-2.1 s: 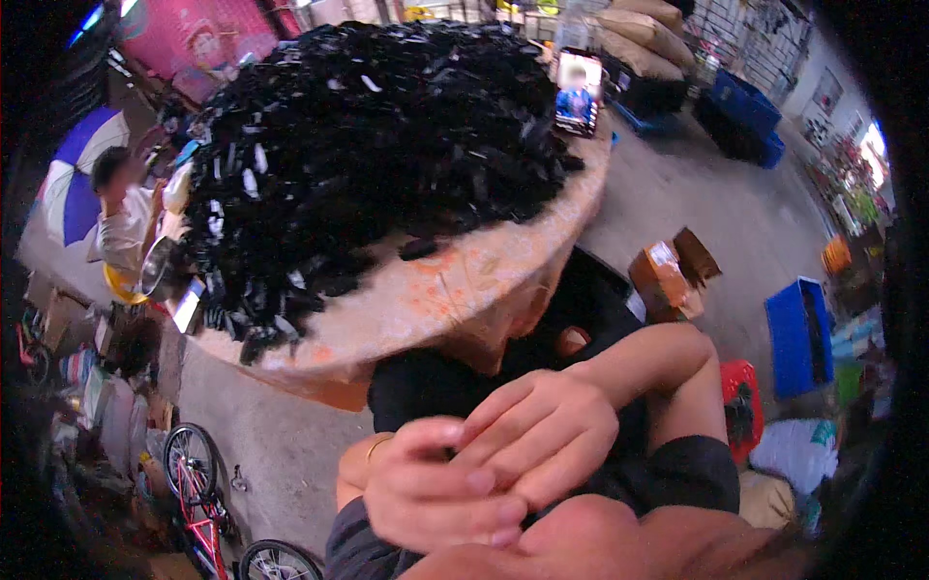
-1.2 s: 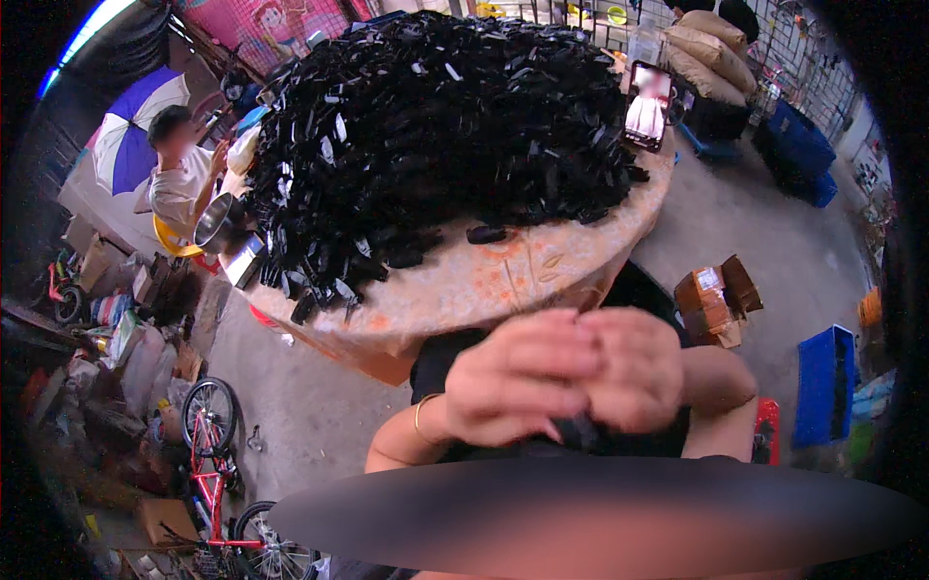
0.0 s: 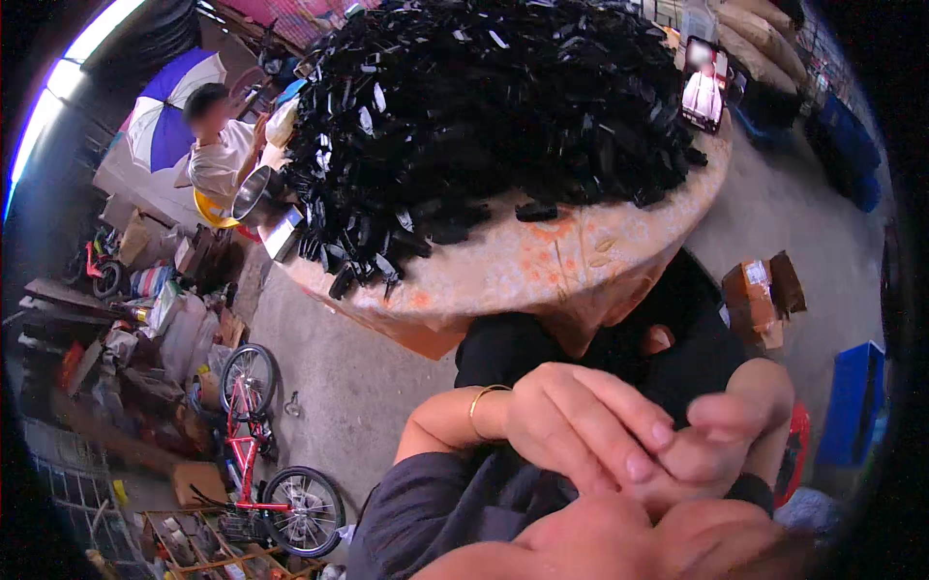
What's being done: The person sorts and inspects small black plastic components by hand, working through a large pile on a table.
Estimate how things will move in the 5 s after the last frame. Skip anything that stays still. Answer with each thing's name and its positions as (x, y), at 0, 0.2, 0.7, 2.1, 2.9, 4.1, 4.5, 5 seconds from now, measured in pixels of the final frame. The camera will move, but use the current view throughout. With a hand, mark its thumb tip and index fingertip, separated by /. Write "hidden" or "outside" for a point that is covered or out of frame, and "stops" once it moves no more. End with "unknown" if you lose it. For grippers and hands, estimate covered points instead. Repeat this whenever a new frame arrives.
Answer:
small black plastic component: (627, 289) (624, 265) (619, 235) hidden hidden hidden hidden hidden
small black plastic component: (537, 212) (537, 212) (537, 212) (587, 192) (592, 205) (636, 328) (639, 397) (643, 274)
left hand: (607, 478)/(613, 487) (615, 272)/(628, 231) (608, 246)/(621, 217) (589, 205)/(575, 178) (576, 207)/(575, 177) (633, 322)/(630, 287) (623, 310)/(621, 278) (638, 284)/(636, 254)
right hand: (654, 465)/(664, 459) (638, 287)/(639, 262) (631, 257)/(634, 231) (605, 201)/(594, 181) (598, 207)/(601, 191) (581, 360)/(569, 253) (572, 409)/(578, 350) (619, 149)/(618, 133)

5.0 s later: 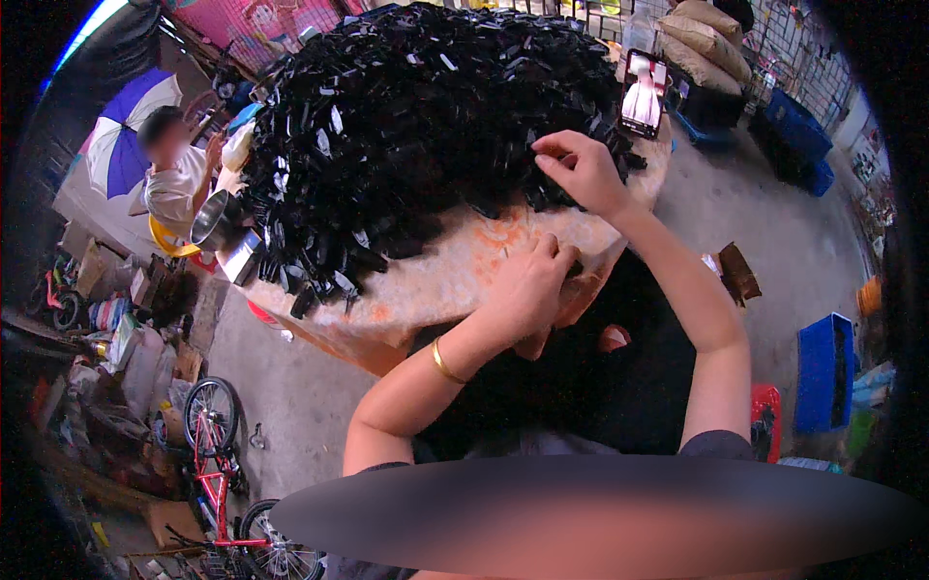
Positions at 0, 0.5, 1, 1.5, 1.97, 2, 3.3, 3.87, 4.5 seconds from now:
small black plastic component: hidden hidden hidden (501, 213) (523, 217) (523, 216) (535, 233) (528, 231) hidden
left hand: (571, 282)/(566, 255) (497, 246)/(497, 218) (511, 235)/(506, 221) (516, 224)/(505, 201) (520, 217)/(523, 197) (519, 217)/(523, 196) (517, 230)/(525, 210) (538, 243)/(522, 194) (455, 172)/(425, 127)
right hand: (541, 160)/(539, 146) (496, 93)/(469, 89) (451, 88)/(432, 87) (499, 146)/(493, 133) (552, 192)/(537, 166) (555, 191)/(539, 168) (527, 253)/(524, 229) (526, 251)/(510, 216) (553, 281)/(545, 266)

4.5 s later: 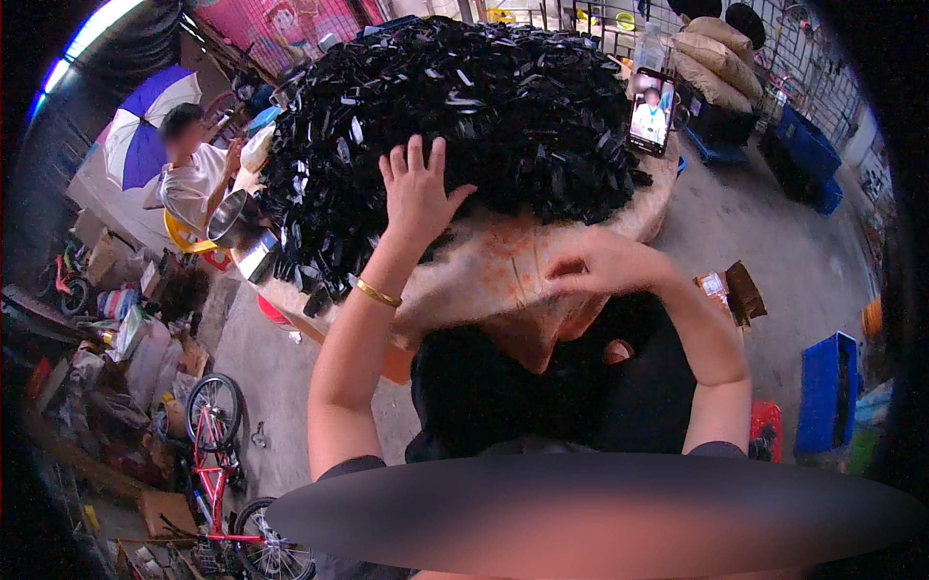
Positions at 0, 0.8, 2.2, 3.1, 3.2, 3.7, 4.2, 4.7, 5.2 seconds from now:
small black plastic component: hidden hidden (537, 221) (552, 225) (556, 232) (582, 295) hidden hidden hidden
small black plastic component: hidden hidden hidden hidden hidden hidden hidden (494, 223) (514, 215)
left hand: (468, 184)/(441, 139) (514, 254)/(507, 211) (520, 219)/(525, 207) (535, 222)/(548, 204) (536, 228)/(550, 211) (497, 248)/(484, 223) (472, 264)/(468, 242) (496, 228)/(494, 208) (512, 232)/(510, 200)
right hand: (558, 291)/(551, 277) (467, 129)/(467, 123) (557, 229)/(551, 200) (552, 245)/(553, 222) (552, 254)/(549, 230) (592, 309)/(586, 294) (541, 201)/(539, 183) (488, 112)/(468, 102) (544, 200)/(530, 182)

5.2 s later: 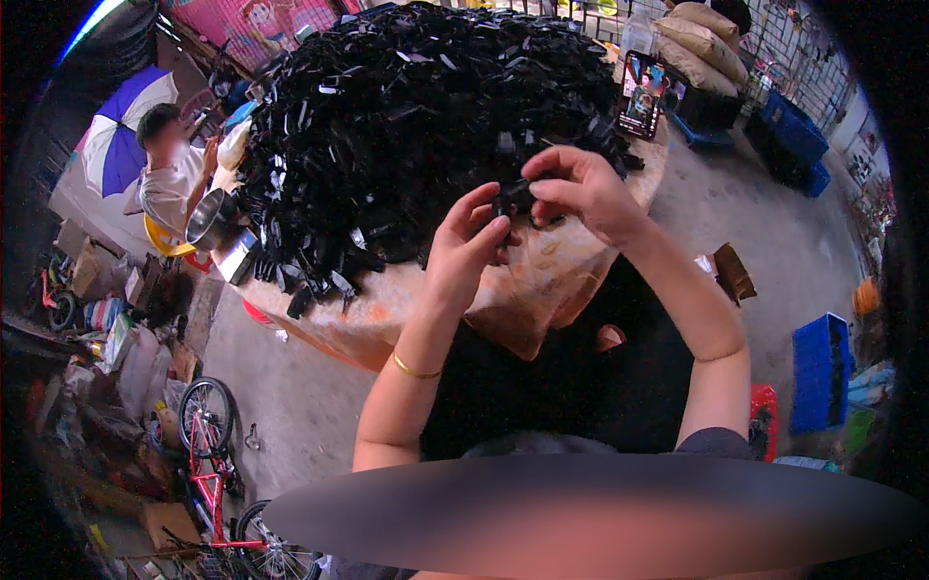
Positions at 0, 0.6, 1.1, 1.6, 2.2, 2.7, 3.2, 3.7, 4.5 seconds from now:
small black plastic component: (504, 204) (528, 214) (522, 217) (538, 234) (563, 252) (558, 260) hidden hidden hidden
small black plastic component: hidden hidden hidden hidden hidden hidden hidden (501, 230) (531, 216)
left hand: (502, 222)/(498, 188) (528, 229)/(516, 200) (509, 213)/(512, 192) (526, 234)/(534, 208) (514, 245)/(506, 222) (545, 267)/(537, 237) (501, 255)/(502, 238) (502, 215)/(503, 201) (514, 216)/(521, 196)
right hand: (535, 188)/(519, 169) (549, 214)/(539, 217) (532, 222)/(534, 207) (536, 256)/(535, 232) (575, 273)/(558, 256) (567, 270)/(554, 242) (523, 112)/(521, 101) (462, 76)/(458, 63) (552, 217)/(536, 204)

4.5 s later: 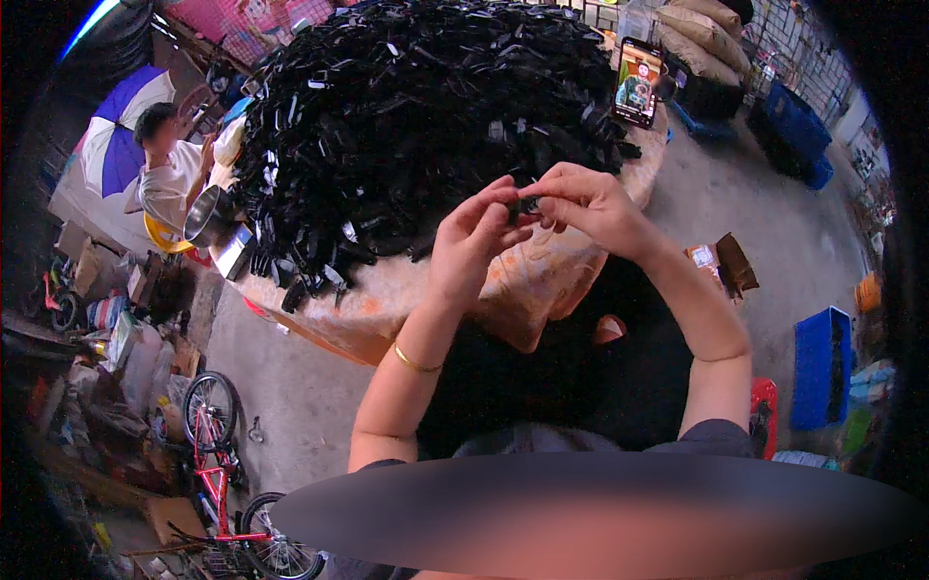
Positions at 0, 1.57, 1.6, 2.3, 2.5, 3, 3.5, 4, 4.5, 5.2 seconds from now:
small black plastic component: (521, 206) (567, 296) (567, 296) hidden hidden hidden hidden hidden hidden hidden
small black plastic component: hidden hidden hidden (524, 235) (503, 217) (475, 199) (485, 196) (509, 199) (521, 223) (533, 255)
left hand: (503, 206)/(511, 186) (544, 239)/(546, 205) (548, 237)/(549, 202) (531, 240)/(533, 218) (523, 222)/(503, 195) (484, 195)/(474, 175) (491, 198)/(484, 181) (494, 203)/(490, 179) (510, 223)/(516, 201) (544, 267)/(545, 239)
right hand: (542, 207)/(526, 195) (584, 295)/(592, 274) (587, 299)/(597, 278) (499, 52)/(495, 35) (479, 58)/(481, 43) (485, 176)/(483, 158) (507, 163)/(502, 153) (523, 215)/(511, 190) (524, 245)/(524, 225) (532, 295)/(523, 180)

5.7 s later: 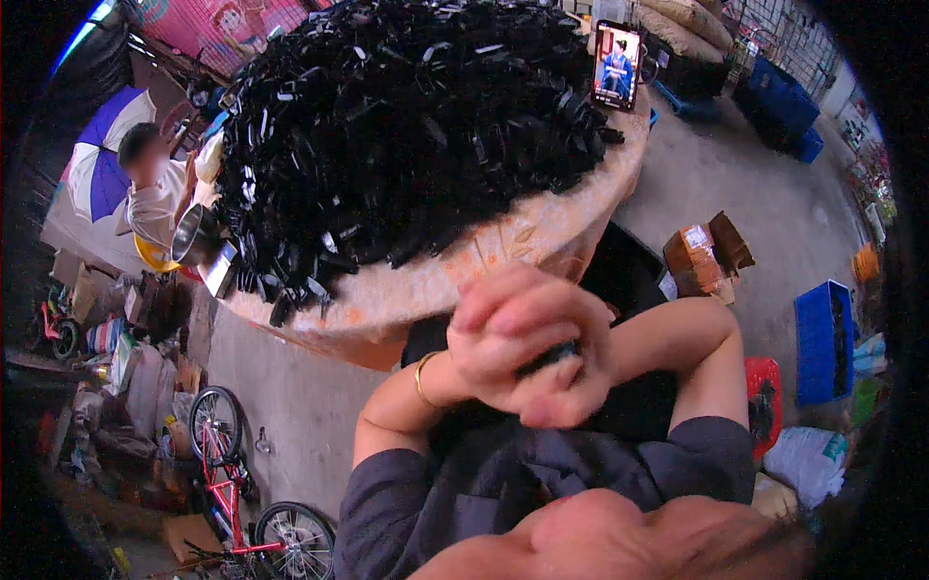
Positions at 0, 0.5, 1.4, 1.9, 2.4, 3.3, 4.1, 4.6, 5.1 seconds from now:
small black plastic component: (555, 355) (557, 268) hidden hidden hidden hidden hidden hidden hidden
small black plastic component: hidden hidden (478, 189) (479, 196) (490, 210) hidden hidden hidden hidden
small black plastic component: hidden hidden (511, 155) (494, 195) (495, 209) hidden hidden hidden hidden
left hand: (559, 363)/(573, 334) (554, 286)/(550, 253) (488, 205)/(473, 172) (479, 211)/(472, 182) (469, 209)/(474, 184) (511, 241)/(469, 192) (471, 228)/(469, 201) (465, 213)/(454, 184) (447, 192)/(443, 173)
right hand: (528, 409)/(513, 315) (514, 152)/(498, 138) (499, 174)/(501, 125) (497, 207)/(490, 184) (486, 232)/(486, 206) (504, 158)/(499, 154) (488, 145)/(480, 140) (413, 89)/(423, 85) (424, 87)/(428, 72)

